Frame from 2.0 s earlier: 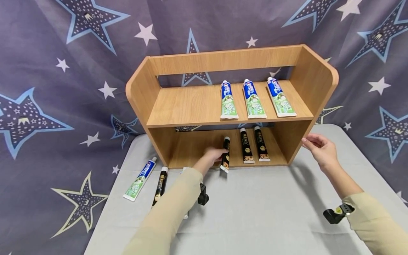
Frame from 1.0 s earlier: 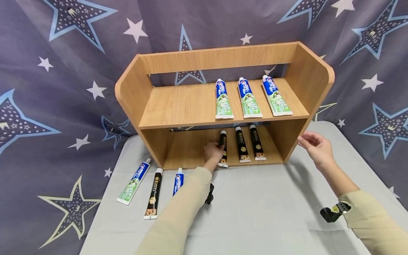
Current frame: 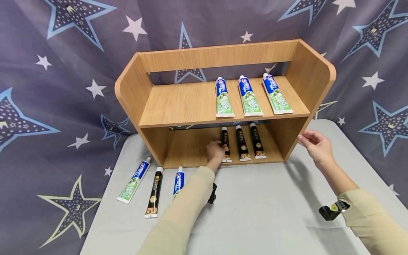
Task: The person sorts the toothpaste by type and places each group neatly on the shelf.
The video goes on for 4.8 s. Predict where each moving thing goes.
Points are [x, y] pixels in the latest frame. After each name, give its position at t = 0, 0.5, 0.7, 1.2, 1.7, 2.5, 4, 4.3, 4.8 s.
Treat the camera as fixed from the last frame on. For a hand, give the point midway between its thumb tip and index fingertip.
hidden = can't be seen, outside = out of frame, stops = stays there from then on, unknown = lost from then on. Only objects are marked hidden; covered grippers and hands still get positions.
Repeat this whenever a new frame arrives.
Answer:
left hand: [219, 143] [218, 143] [218, 143] [218, 146] [214, 159] [191, 174] [173, 188] [176, 188] [179, 188]

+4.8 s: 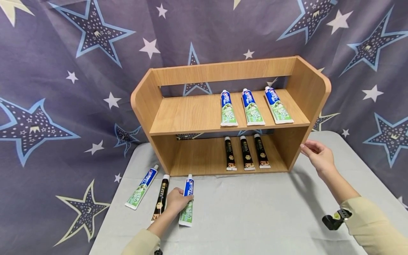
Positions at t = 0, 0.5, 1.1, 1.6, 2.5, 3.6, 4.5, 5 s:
blue and green toothpaste tube: [187, 201] [189, 203] [194, 203] [194, 198] [194, 188] [198, 181] [200, 174] [200, 168]
left hand: [184, 195] [186, 198] [191, 198] [191, 194] [190, 181] [194, 174] [197, 167] [197, 160]

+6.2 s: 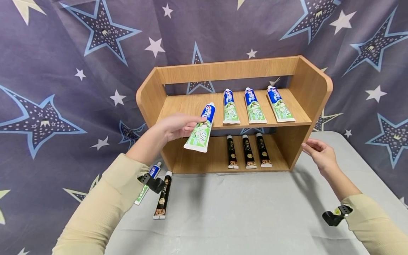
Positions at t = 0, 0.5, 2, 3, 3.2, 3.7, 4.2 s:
blue and green toothpaste tube: [203, 127] [205, 114] [208, 106] stops
left hand: [200, 122] [202, 109] [200, 102] stops

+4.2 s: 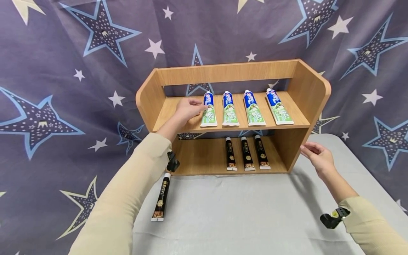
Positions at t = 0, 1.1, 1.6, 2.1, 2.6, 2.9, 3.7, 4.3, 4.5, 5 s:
black toothpaste tube: [163, 197] [163, 197] [163, 197] [163, 197] [163, 197] [163, 197] [165, 197] [170, 196] [174, 193] [184, 188]
left hand: [200, 106] [188, 147] [178, 169] [167, 176] [159, 184] [157, 190] [161, 193] [166, 192] [169, 189] [180, 184]

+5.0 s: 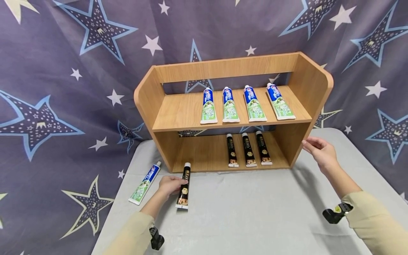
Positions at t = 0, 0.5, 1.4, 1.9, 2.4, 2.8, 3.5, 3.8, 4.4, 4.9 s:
black toothpaste tube: [185, 186] [190, 181] [200, 163] [212, 158] [216, 153] stops
left hand: [181, 181] [186, 177] [197, 160] [206, 155] [210, 148] [210, 146] [211, 146] [209, 146] [203, 154] [193, 166]

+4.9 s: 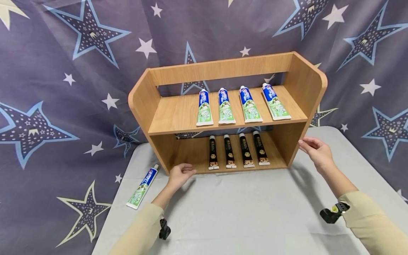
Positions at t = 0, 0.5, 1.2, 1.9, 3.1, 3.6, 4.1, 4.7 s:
blue and green toothpaste tube: [143, 186] [143, 186] [143, 186] [144, 186] [146, 188] [147, 188] [149, 191] [152, 197]
left hand: [190, 168] [168, 180] [145, 182] [141, 181] [145, 183] [145, 184] [146, 186] [148, 193]

